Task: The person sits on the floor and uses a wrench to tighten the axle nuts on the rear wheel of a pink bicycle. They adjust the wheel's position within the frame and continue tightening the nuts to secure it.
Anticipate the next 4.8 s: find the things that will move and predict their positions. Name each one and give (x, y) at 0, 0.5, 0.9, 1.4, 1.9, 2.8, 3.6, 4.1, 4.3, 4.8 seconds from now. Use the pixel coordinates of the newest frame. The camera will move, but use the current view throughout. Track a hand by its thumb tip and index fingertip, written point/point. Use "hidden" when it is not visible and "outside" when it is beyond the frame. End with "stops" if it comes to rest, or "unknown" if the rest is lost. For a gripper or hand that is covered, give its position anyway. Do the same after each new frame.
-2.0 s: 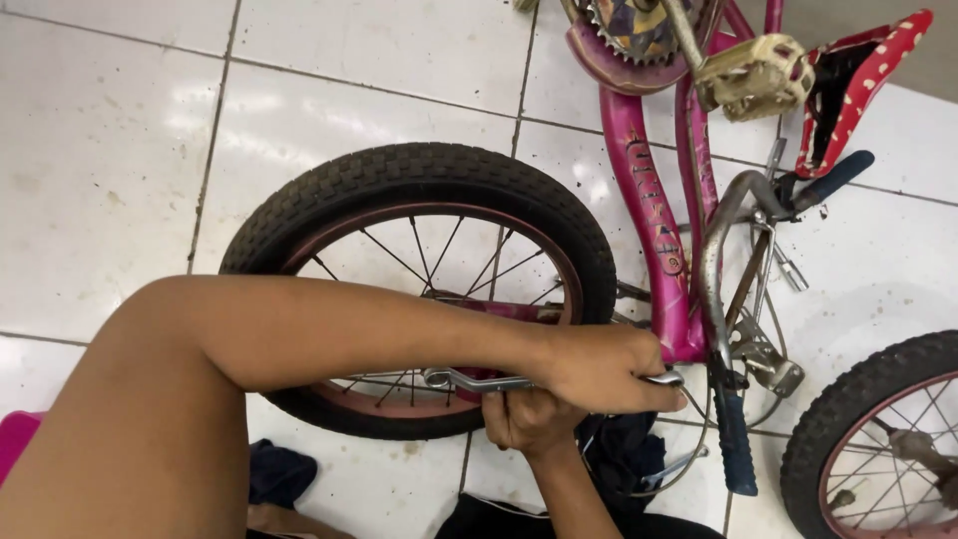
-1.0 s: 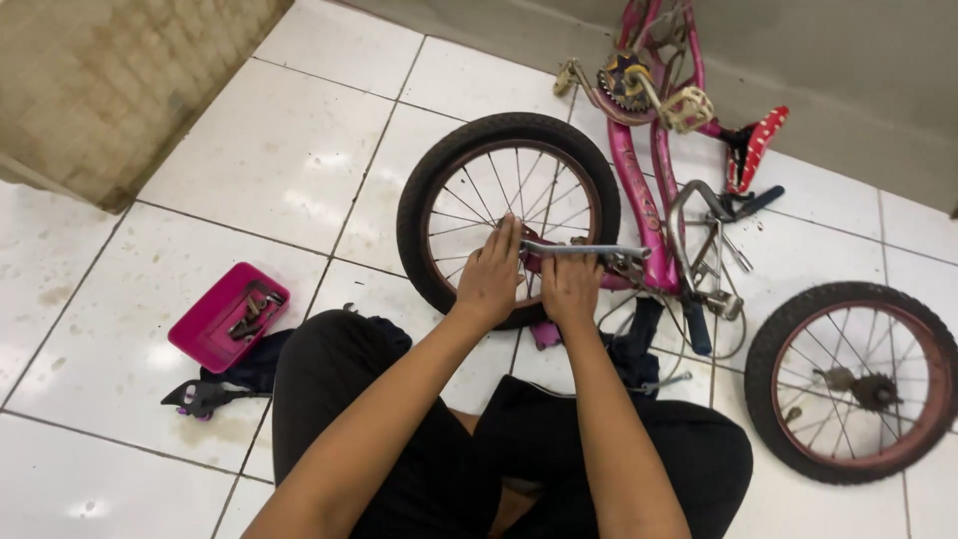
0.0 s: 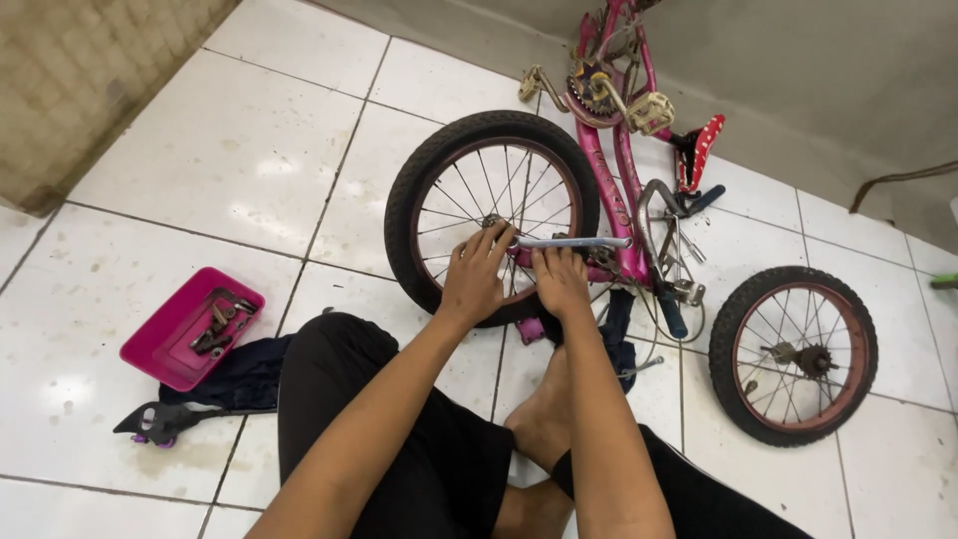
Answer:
left hand: (488, 280)/(513, 228) (481, 284)/(511, 232) (483, 283)/(514, 234) (510, 234)/(503, 229) (506, 243)/(508, 229) (519, 235)/(507, 228) (527, 239)/(508, 221) (530, 250)/(508, 224) (531, 248)/(509, 217) (625, 242)/(602, 249)
right hand: (535, 248)/(546, 244) (534, 245)/(541, 250) (531, 247)/(542, 250) (541, 249)/(546, 250) (533, 251)/(539, 254) (617, 227)/(646, 222) (598, 239)/(604, 245) (620, 216)/(609, 229) (617, 215)/(607, 225) (644, 212)/(624, 224)

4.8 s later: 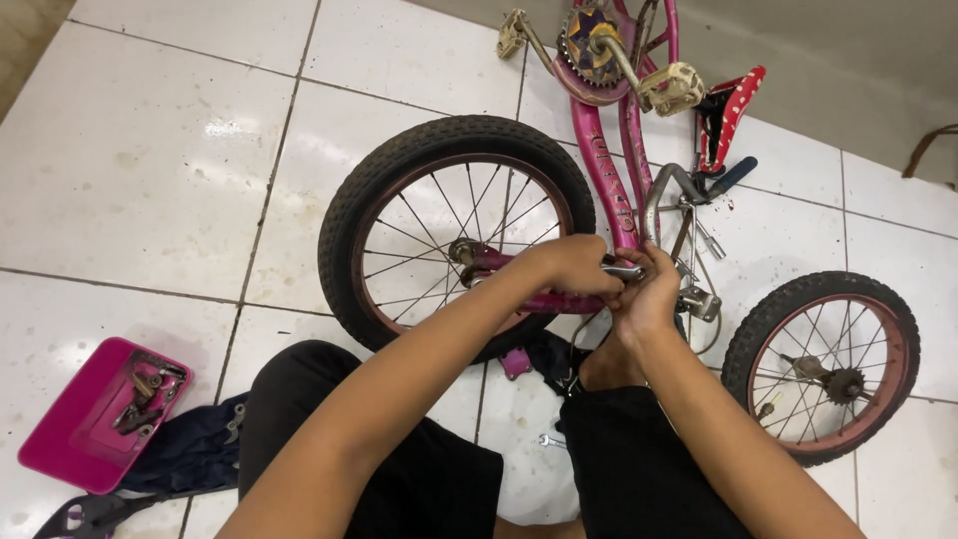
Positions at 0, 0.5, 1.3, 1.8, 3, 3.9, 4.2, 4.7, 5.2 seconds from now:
long silver ring wrench: (569, 274) (572, 282) (575, 295) (552, 316) (562, 277) (536, 287) (534, 289) (534, 287) (547, 289)
left hand: (622, 288)/(593, 293) (626, 299)/(612, 295) (661, 318)/(632, 322) (664, 307)/(626, 326) (561, 290)/(564, 267) (536, 295)/(504, 284) (521, 298)/(445, 248) (521, 298)/(474, 269) (522, 304)/(467, 275)
right hand: (649, 241)/(623, 250) (577, 316)/(591, 297) (481, 311)/(504, 292) (480, 278)/(518, 264) (501, 325)/(522, 296) (565, 266)/(555, 255) (557, 261)/(524, 243) (568, 275)/(531, 259) (580, 292)/(566, 244)

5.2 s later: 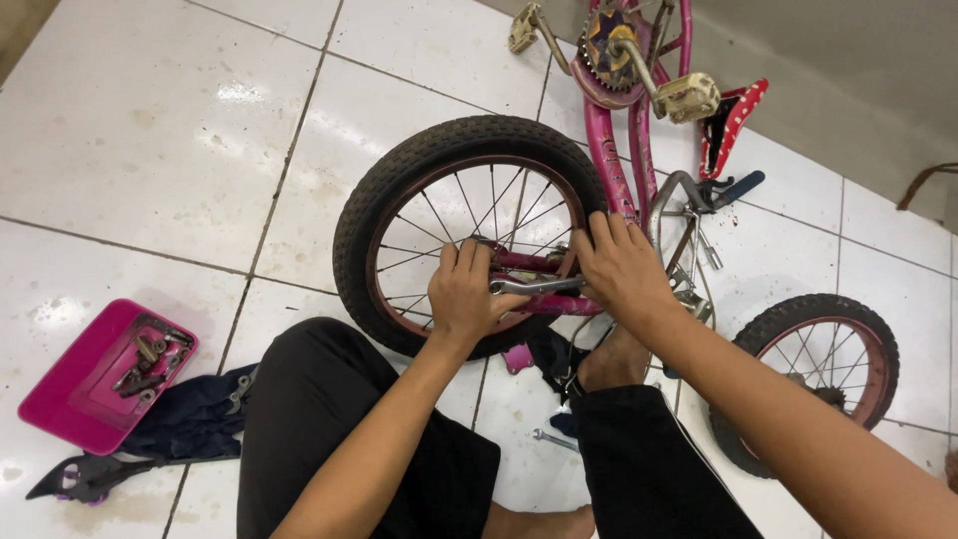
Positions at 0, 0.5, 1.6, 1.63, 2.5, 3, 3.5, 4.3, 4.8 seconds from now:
long silver ring wrench: (563, 284) (571, 285) (562, 286) (561, 287) (577, 276) (507, 267) (506, 242) (471, 255) (461, 242)
left hand: (539, 296)/(487, 264) (539, 291)/(486, 266) (526, 283)/(484, 267) (526, 284)/(484, 268) (521, 308)/(487, 254) (511, 320)/(484, 255) (500, 303)/(496, 267) (493, 295)/(490, 264) (489, 293)/(487, 250)
right hand: (593, 289)/(585, 242) (610, 247)/(553, 279) (638, 245)/(637, 279) (638, 246)/(637, 280) (662, 202)/(664, 251) (445, 238)/(475, 280) (477, 184)/(520, 210) (405, 207)/(457, 241) (445, 157)/(394, 120)

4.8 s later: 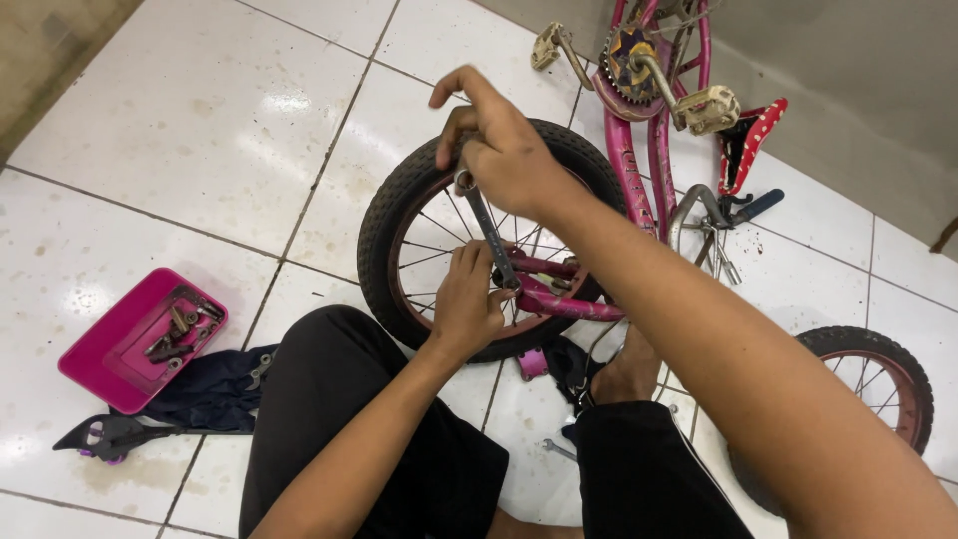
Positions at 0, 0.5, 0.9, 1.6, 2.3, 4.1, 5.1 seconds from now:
long silver ring wrench: (486, 229) (494, 236) (497, 239) (491, 232) (486, 223) (492, 203) (471, 213)
left hand: (508, 291)/(509, 248) (511, 294)/(512, 255) (507, 272)/(478, 225) (471, 142)/(510, 100) (500, 150)/(520, 102) (471, 124)/(448, 30) (308, 146)/(282, 50)
right hand: (478, 148)/(434, 110) (424, 176)/(463, 217) (430, 182)/(468, 216) (495, 287)/(494, 228) (496, 277)/(519, 227) (505, 259)/(507, 232) (498, 263)/(504, 232)

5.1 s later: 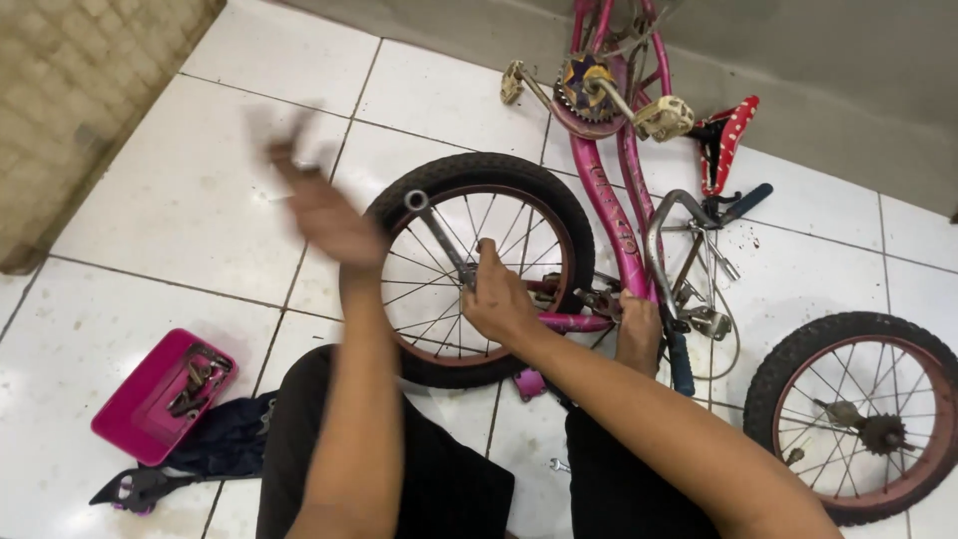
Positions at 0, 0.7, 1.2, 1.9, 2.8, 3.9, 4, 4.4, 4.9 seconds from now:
long silver ring wrench: (445, 241) (460, 236) (450, 249) (462, 253) (490, 247) (560, 266) (561, 272) (565, 266) (569, 262)
left hand: (264, 202)/(242, 126) (432, 158)/(404, 99) (443, 208)/(461, 207) (469, 237)/(490, 239) (497, 296)/(493, 293) (501, 304)/(507, 276) (500, 303)/(510, 276) (501, 305)/(507, 289) (556, 285)/(547, 267)
right hand: (474, 285)/(478, 255) (477, 280)/(483, 252) (477, 281)/(483, 249) (439, 229)/(439, 207) (484, 214)/(485, 216) (620, 220)/(593, 239) (619, 226)/(596, 235) (631, 204)/(593, 215) (627, 205)/(592, 209)

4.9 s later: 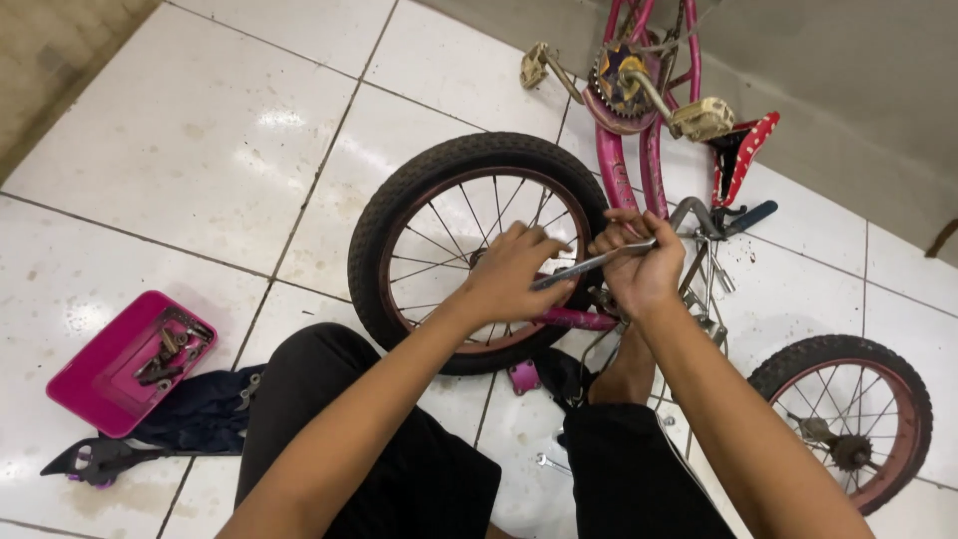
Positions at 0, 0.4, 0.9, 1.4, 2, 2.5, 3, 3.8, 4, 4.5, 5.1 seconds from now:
left hand: (573, 290)/(563, 269) (659, 258)/(623, 272) (667, 241)/(618, 260) (669, 244)/(636, 263) (635, 262)/(635, 267) (578, 287)/(564, 252) (555, 283)/(531, 275) (556, 286)/(533, 275) (554, 286)/(533, 277) (548, 285)/(529, 274) (545, 285)/(525, 277)
right hand: (650, 212)/(613, 212) (615, 281)/(606, 282) (513, 311)/(529, 297) (499, 306)/(506, 278) (516, 292)/(519, 298) (515, 312)/(513, 305) (634, 272)/(608, 264) (766, 240)/(727, 227) (722, 195)/(665, 176) (730, 198)/(681, 180) (721, 197)/(678, 183)

